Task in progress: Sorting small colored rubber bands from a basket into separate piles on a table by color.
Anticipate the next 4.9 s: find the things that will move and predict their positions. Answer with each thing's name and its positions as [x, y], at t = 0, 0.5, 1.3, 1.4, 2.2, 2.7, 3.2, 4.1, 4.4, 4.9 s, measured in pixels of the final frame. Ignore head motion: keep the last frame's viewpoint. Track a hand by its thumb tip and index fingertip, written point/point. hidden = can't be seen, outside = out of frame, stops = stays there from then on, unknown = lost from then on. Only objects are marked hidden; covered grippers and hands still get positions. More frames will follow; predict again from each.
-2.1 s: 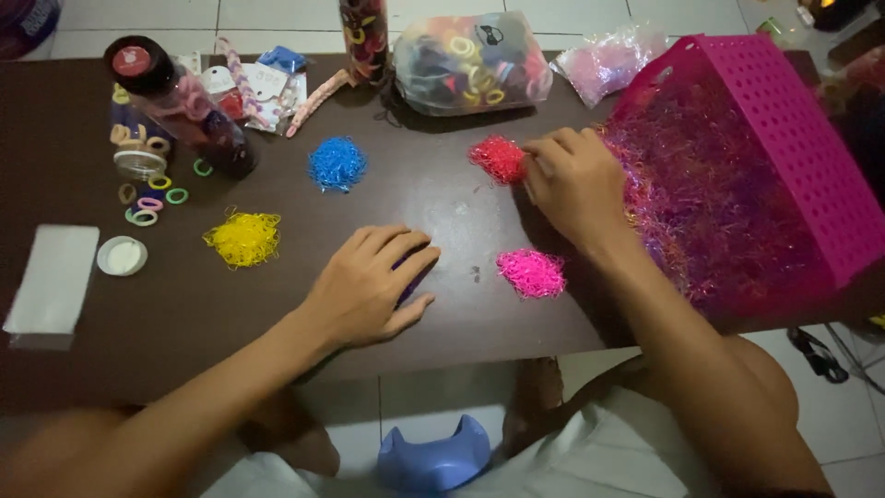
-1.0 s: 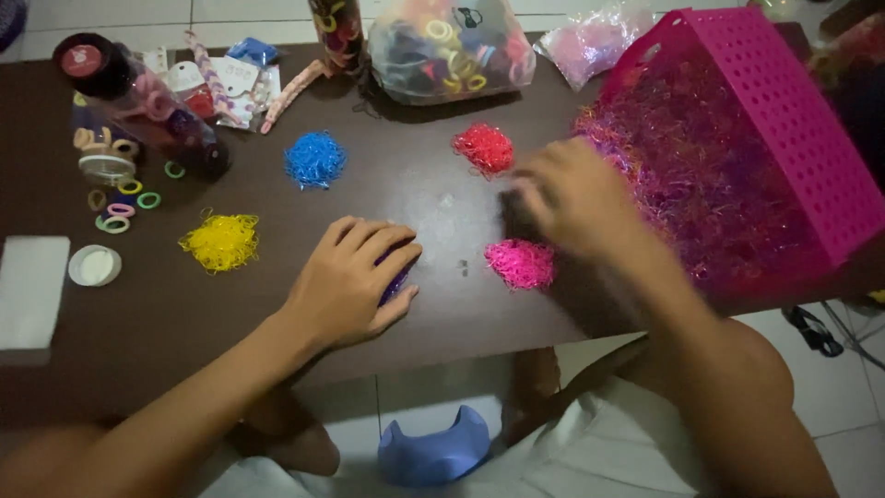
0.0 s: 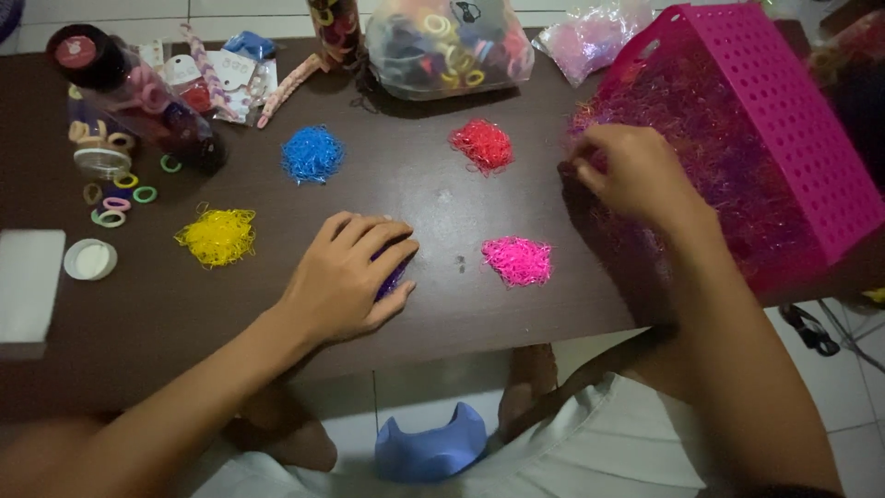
small pink rubber band: hidden hidden hidden hidden [575, 198] [579, 185] [578, 193] [487, 241] hidden hidden
left hand: [413, 282]/[415, 247] [412, 281]/[416, 245] [414, 278]/[419, 245] [413, 277]/[418, 245] [413, 279]/[418, 245] [412, 280]/[418, 244] [413, 280]/[417, 245] [350, 224]/[375, 197] [414, 303]/[412, 246] [406, 288]/[411, 252]
right hand: [579, 173]/[577, 159] [601, 194]/[594, 185] [607, 219]/[601, 206] [606, 217]/[601, 206] [589, 198]/[584, 197] [595, 198]/[589, 181] [590, 207]/[588, 197] [508, 254]/[496, 251] [466, 276]/[487, 252] [595, 177]/[589, 171]

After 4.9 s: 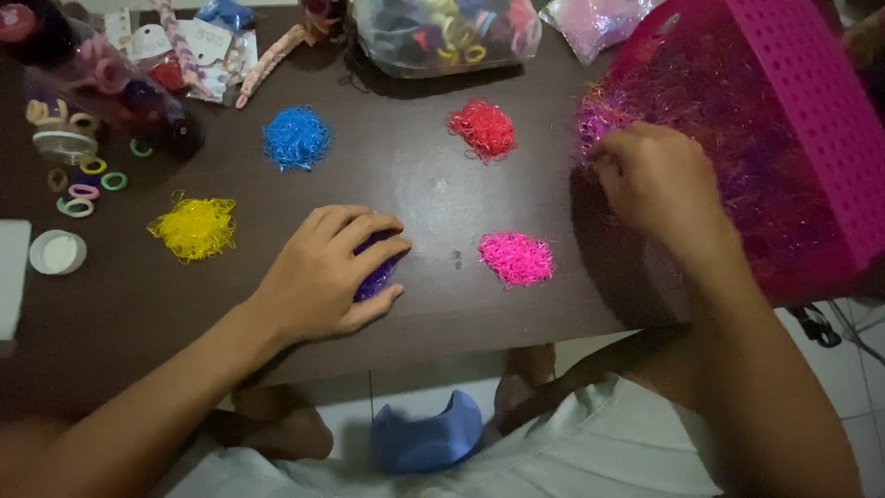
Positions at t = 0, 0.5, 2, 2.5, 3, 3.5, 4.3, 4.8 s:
small purple rubber band: hidden hidden [423, 310] [390, 270] hidden hidden hidden hidden
small yellow rubber band: hidden hidden hidden hidden hidden hidden [433, 279] [363, 239]
left hand: [400, 286]/[405, 247] [402, 288]/[408, 244] [415, 328]/[426, 314] [399, 276]/[393, 263] [366, 249]/[358, 237] [367, 252]/[358, 232] [428, 299]/[414, 272] [358, 245]/[357, 236]
right hand: [606, 166]/[601, 159] [594, 206]/[586, 196] [425, 314]/[422, 295] [450, 264]/[439, 247] [622, 117]/[621, 107] [608, 122]/[614, 122] [439, 278]/[445, 282] [432, 277]/[431, 274]

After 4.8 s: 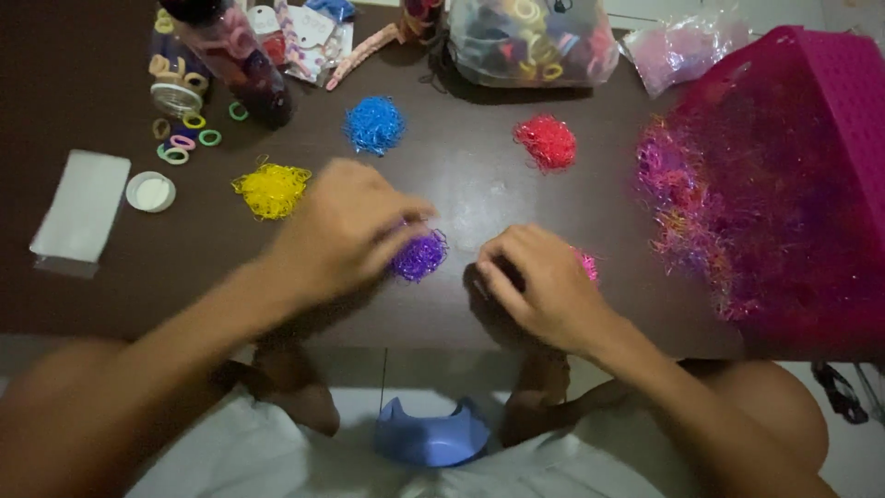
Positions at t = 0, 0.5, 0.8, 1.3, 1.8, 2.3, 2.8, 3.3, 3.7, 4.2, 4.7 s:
small yellow rubber band: [430, 221] [263, 156] hidden hidden hidden hidden hidden hidden hidden hidden hidden
left hand: [425, 226]/[426, 217] [257, 156]/[262, 148] [285, 159]/[268, 128] [323, 197]/[276, 161] [350, 200]/[321, 164] [453, 300]/[471, 241] [452, 302]/[476, 240] stops
right hand: [483, 269]/[482, 267] [619, 167]/[615, 170] [613, 167]/[612, 168] [728, 116]/[720, 116] [668, 131]/[666, 126] [633, 134]/[636, 128] [681, 182]/[679, 168] [721, 200]/[716, 175] [669, 194]/[677, 195] [687, 192]/[688, 181] [658, 195]/[639, 191]

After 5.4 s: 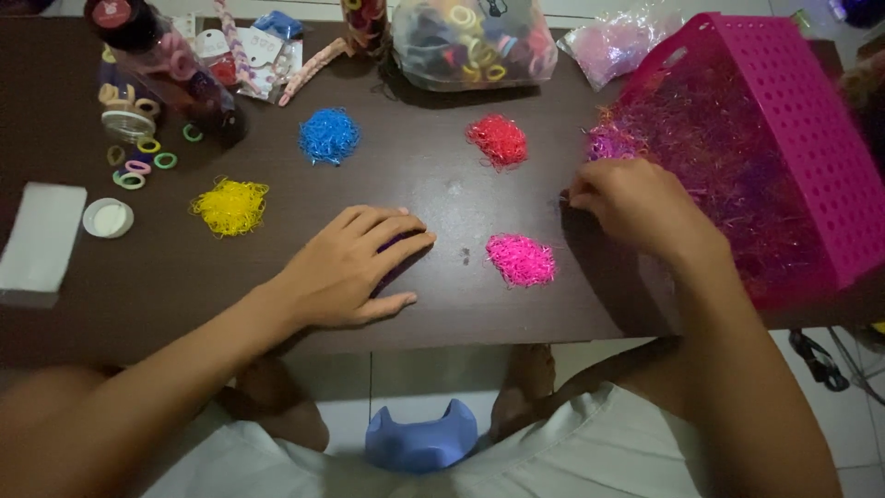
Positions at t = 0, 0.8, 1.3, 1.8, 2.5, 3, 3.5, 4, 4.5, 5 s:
small blue rubber band: [567, 199] [435, 269] [432, 268] [326, 135] hidden hidden hidden hidden hidden hidden
left hand: [417, 296]/[431, 240] [431, 278]/[434, 264] [428, 269]/[428, 262] [327, 138]/[323, 136] [410, 259]/[408, 208] stops
right hand: [577, 203]/[582, 200] [442, 273]/[438, 270] [435, 265]/[432, 266] [492, 206]/[493, 207] [571, 216]/[574, 202] [565, 217]/[575, 203] [549, 152]/[542, 134] [587, 160]/[575, 150] [564, 183]/[568, 178] [623, 158]/[626, 151]

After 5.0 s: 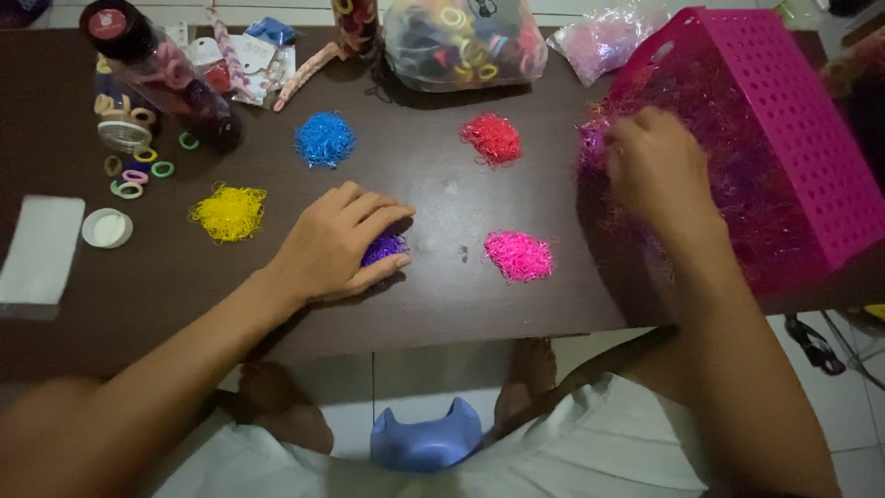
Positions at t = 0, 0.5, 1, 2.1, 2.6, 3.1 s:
small pink rubber band: [610, 136] [528, 232] hidden hidden hidden hidden
right hand: [615, 154]/[618, 146] [554, 250]/[538, 241] [613, 166]/[609, 154] [599, 162]/[613, 152] [620, 151]/[619, 138] [589, 171]/[583, 163]

